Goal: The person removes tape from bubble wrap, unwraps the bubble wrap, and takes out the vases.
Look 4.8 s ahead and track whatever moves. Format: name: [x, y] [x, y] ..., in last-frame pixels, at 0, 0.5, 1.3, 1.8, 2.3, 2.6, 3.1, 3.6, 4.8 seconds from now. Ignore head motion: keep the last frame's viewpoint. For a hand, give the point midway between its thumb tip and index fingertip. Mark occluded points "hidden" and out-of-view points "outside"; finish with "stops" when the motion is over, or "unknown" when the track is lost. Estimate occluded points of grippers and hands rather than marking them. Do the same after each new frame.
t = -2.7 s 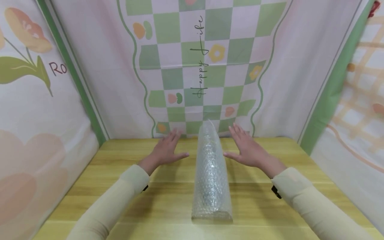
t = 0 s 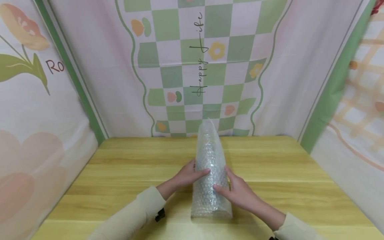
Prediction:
right hand: [228, 174] [226, 175] [224, 175] [227, 177] [228, 176] [228, 175] [229, 175] [228, 174] [229, 161]

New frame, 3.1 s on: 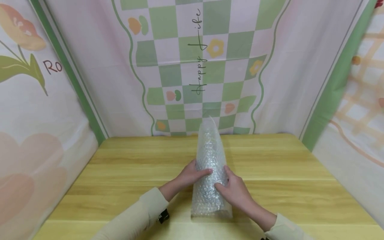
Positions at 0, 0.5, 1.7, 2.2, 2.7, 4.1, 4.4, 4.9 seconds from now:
right hand: [229, 174] [229, 174] [229, 161] [228, 155] stops

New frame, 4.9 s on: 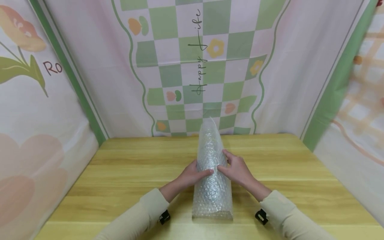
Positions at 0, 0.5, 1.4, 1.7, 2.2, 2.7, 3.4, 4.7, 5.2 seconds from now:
right hand: [230, 157] [230, 157] [230, 156] [230, 156] [230, 152] [230, 147] stops

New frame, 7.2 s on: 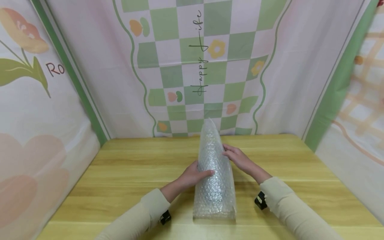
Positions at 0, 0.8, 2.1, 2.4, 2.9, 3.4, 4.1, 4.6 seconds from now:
right hand: [230, 148] [231, 148] [229, 137] [225, 137] stops

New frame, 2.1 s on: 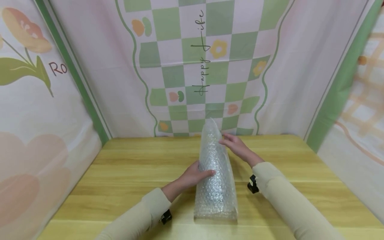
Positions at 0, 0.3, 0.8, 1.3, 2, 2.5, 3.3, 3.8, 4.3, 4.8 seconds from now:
clear bubble wrap around a vase: [215, 174] [215, 174] [216, 174] [215, 174] [215, 174] [216, 174] [219, 174] [221, 173] [223, 173] [225, 174]
right hand: [230, 137] [226, 137] [227, 138] [228, 139] [228, 139] [228, 139] [231, 141] [237, 142] [244, 146] [248, 150]

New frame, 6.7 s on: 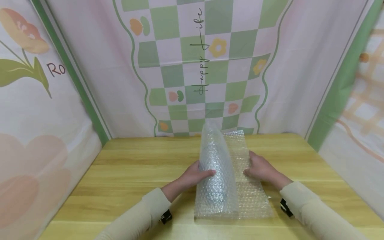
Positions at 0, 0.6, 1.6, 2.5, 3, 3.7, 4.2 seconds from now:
right hand: [253, 161] [253, 162] [248, 165] [247, 168] stops

